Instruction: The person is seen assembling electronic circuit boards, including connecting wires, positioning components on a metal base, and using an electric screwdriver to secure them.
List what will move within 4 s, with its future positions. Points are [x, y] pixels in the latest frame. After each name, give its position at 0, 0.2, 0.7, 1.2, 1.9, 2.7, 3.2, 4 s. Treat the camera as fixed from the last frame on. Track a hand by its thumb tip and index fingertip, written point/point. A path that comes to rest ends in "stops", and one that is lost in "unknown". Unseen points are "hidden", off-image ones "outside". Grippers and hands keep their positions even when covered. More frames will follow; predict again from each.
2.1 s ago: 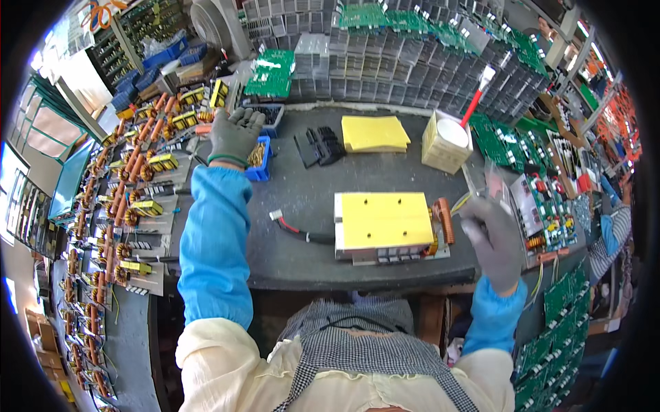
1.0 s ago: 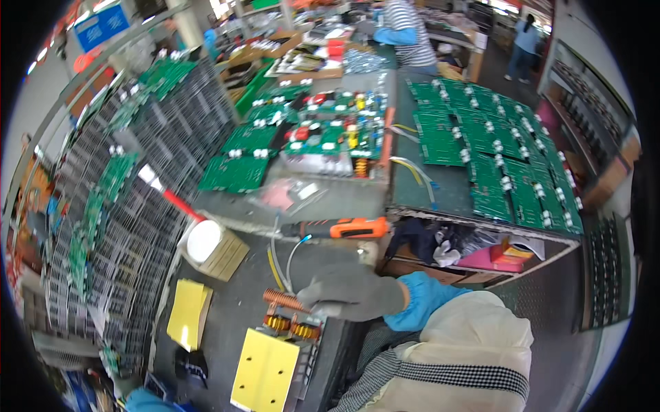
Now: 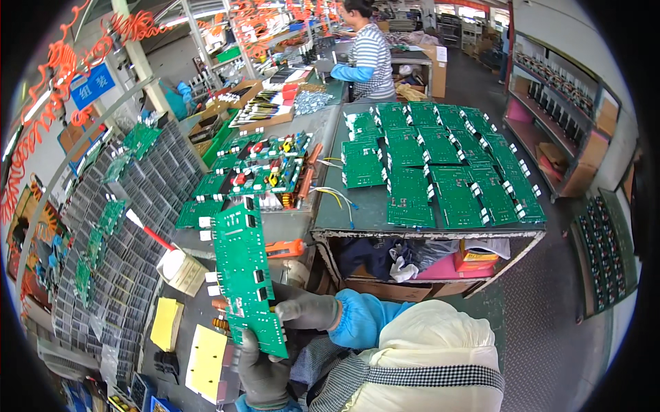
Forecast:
green circuit board: [247, 278] [265, 273] [279, 282] [266, 222] [219, 348] stops
left hand: [238, 335]/[260, 318] [250, 327]/[271, 313] [264, 340]/[283, 322] [252, 404]/[249, 373] [229, 393]/[177, 369] stops
right hand: [284, 309]/[236, 295] [295, 303]/[250, 286] [316, 323]/[254, 293] [287, 298]/[253, 258] [224, 334]/[186, 334] [227, 334]/[189, 334] [234, 335]/[189, 335] [240, 339]/[188, 337]

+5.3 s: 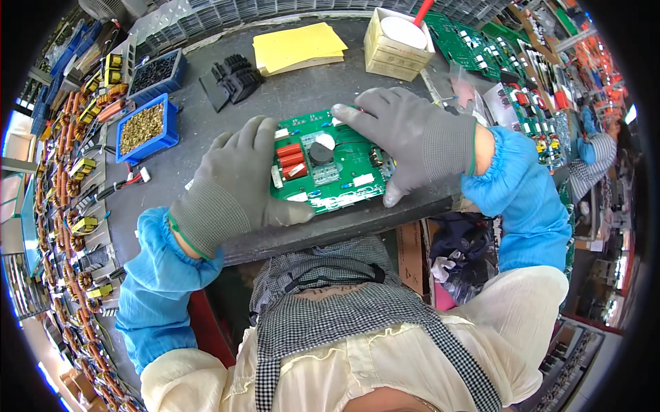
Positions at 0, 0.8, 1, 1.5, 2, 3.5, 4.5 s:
left hand: [308, 218]/[273, 121] [301, 209]/[267, 131] [295, 210]/[258, 138] [299, 200]/[277, 148] [167, 202]/[178, 190] [259, 168]/[254, 185] [270, 165]/[261, 178]
right hand: [391, 190]/[342, 106] [401, 186]/[341, 96] [360, 179]/[301, 80] [334, 198]/[288, 130] [340, 207]/[272, 119] [334, 207]/[278, 127] [329, 213]/[286, 128]

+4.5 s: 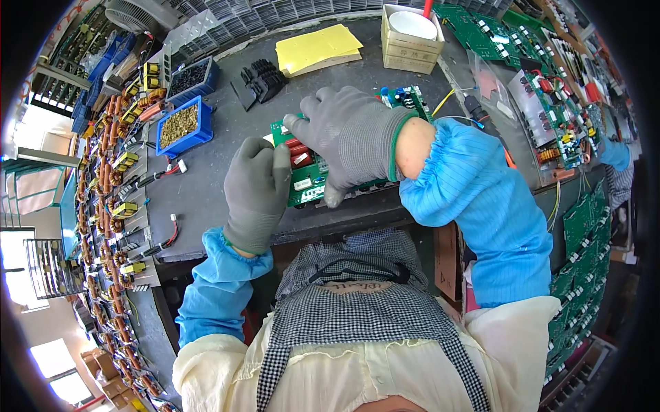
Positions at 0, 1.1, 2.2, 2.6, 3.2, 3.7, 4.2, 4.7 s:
green circuit board: [349, 149] [348, 144] [358, 145] [360, 143] [358, 138] [329, 132] [353, 132] [356, 144]
red and black cable with white connector: hidden [290, 160] [268, 159] [275, 161] [276, 152] [274, 151] stops
left hand: [283, 148]/[278, 162] [271, 175]/[271, 159] [269, 169]/[266, 152] [276, 177]/[272, 160] [279, 172]/[271, 137] [177, 122]/[174, 113] [178, 108]/[180, 108] [167, 102]/[171, 109]
right hand: [341, 195]/[301, 117] [331, 192]/[294, 121] [344, 188]/[298, 116] [345, 188]/[302, 115] [341, 187]/[306, 112] [324, 190]/[291, 121] [320, 187]/[291, 106] [513, 150]/[505, 128]

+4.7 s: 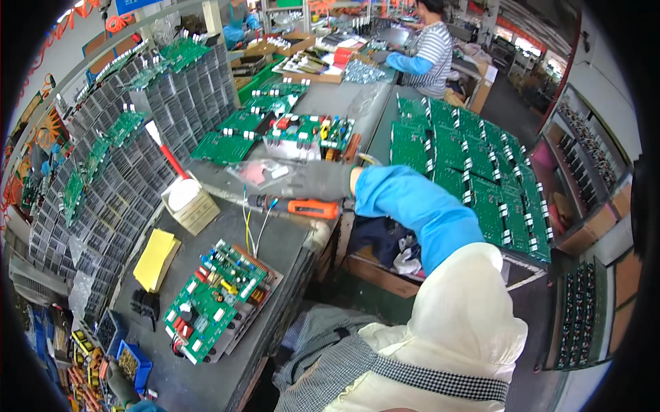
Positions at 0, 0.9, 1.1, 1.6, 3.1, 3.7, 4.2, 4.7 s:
orange and black electric screwdriver: [299, 207] [307, 229] [312, 222] [268, 225] [241, 263] [274, 241] [298, 233] [302, 239]
black plastic end cover: [145, 318] [145, 318] [145, 318] [145, 318] [145, 318] [138, 320] [164, 346] [170, 352]
left hand: [110, 354]/[117, 359] [127, 383]/[124, 379] [124, 381]/[128, 381] [168, 399]/[173, 397] [143, 346]/[148, 340] [132, 308]/[138, 314] [148, 336]/[162, 342] [156, 337]/[167, 342]
right hand: [302, 195]/[282, 192] [298, 220]/[283, 220] [288, 210]/[288, 187] [229, 276]/[214, 186] [251, 241]/[221, 211] [291, 233]/[261, 208] [304, 245]/[278, 187] [328, 225]/[288, 191]

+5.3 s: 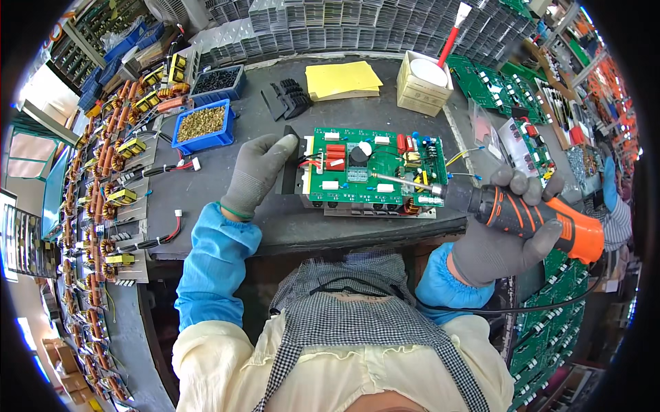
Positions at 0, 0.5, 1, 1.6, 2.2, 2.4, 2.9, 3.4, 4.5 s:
orange and black electric screwdriver: [524, 216] [464, 100] [416, 57] [307, 32] [373, 14] [362, 43] [446, 128] [436, 126] [443, 117]
left hand: [292, 140]/[294, 153] [296, 140]/[298, 153] [295, 141]/[296, 154] [295, 142]/[298, 152] [251, 171]/[254, 158] [229, 190]/[237, 180] [282, 214]/[289, 192] [286, 209]/[288, 187] [308, 208]/[299, 117]
right hand: [557, 235]/[551, 171] [425, 88]/[443, 46] [330, 69]/[344, 58] [260, 59]/[273, 54] [328, 34]/[347, 19] [294, 87]/[312, 53] [441, 151]/[416, 45] [409, 136]/[406, 64] [405, 117]/[401, 53]

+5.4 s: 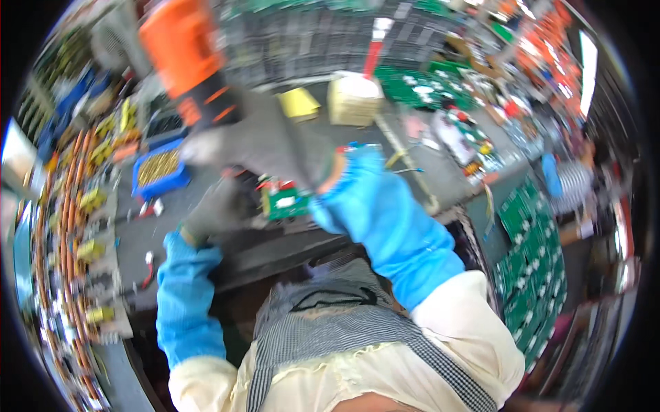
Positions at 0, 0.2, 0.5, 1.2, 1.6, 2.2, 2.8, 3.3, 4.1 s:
green circuit board: [309, 191] [309, 191] [309, 191] [309, 191] [309, 191] [327, 177] [318, 201] [297, 202] [288, 201]
metal heatsink base with yellow sheet: [301, 224] [301, 224] [301, 224] [301, 224] [301, 224] [335, 218] [339, 226] [328, 223] [317, 220]
orange and black electric screwdriver: [196, 82] [244, 42] [491, 144] [421, 192] [437, 185] stops
black plastic end cover: [245, 194] [248, 192] [251, 188] [251, 188] [251, 188] [253, 188] [296, 136] [332, 139] [331, 142]
red and black cable with white connector: [264, 184] [264, 184] [264, 184] [264, 184] [264, 184] [265, 180] [294, 150] [305, 147] [311, 143]
left hand: [264, 228]/[258, 172] [259, 230]/[249, 158] [253, 229]/[219, 156] [255, 236]/[250, 223] [260, 235]/[249, 216] [282, 236]/[258, 211] [239, 144]/[265, 159] [331, 165]/[306, 125] [306, 290]/[289, 269]
right hand: [190, 160]/[190, 130] [216, 140]/[203, 78] [452, 166]/[481, 106] [426, 184]/[415, 179] [438, 177]/[430, 168] [384, 176]/[376, 181] [370, 278]/[343, 265] [259, 310]/[242, 293] [361, 184]/[360, 161]

